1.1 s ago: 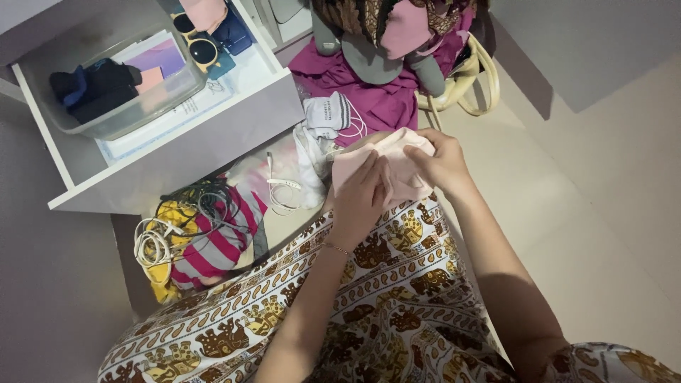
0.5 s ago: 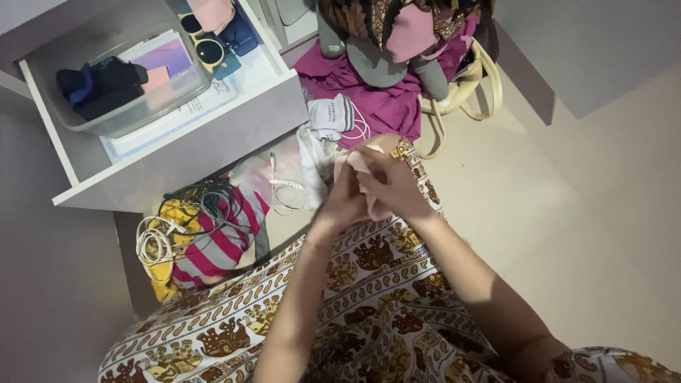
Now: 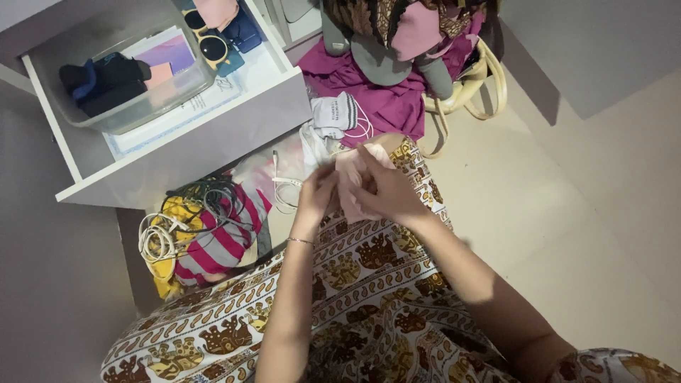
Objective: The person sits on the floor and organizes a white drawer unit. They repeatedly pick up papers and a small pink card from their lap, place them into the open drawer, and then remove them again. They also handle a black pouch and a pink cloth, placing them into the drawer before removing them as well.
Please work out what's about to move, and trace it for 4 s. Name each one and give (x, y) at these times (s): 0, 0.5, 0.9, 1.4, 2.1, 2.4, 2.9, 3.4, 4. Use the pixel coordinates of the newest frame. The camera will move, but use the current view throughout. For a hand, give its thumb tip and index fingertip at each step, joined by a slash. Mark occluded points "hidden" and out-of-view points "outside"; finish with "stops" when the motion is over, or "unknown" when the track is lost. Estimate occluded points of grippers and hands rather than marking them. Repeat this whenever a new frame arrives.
pale pink cloth: (360, 183) (364, 182) (370, 185) (348, 171) (245, 125) (171, 61) (91, 119) (138, 142) (125, 150)
left hand: (343, 173)/(339, 164) (344, 170)/(352, 172) (355, 173)/(364, 169) (345, 169)/(330, 150) (107, 151)/(93, 133) (85, 148)/(71, 143) (75, 149)/(37, 135) (66, 150)/(44, 142) (68, 156)/(54, 146)
right hand: (351, 197)/(355, 151) (345, 192)/(359, 142) (360, 188)/(360, 144) (353, 156)/(344, 152) (262, 115)/(259, 97) (195, 74)/(202, 25) (87, 108)/(89, 98) (145, 143)/(149, 139) (131, 138)/(148, 143)

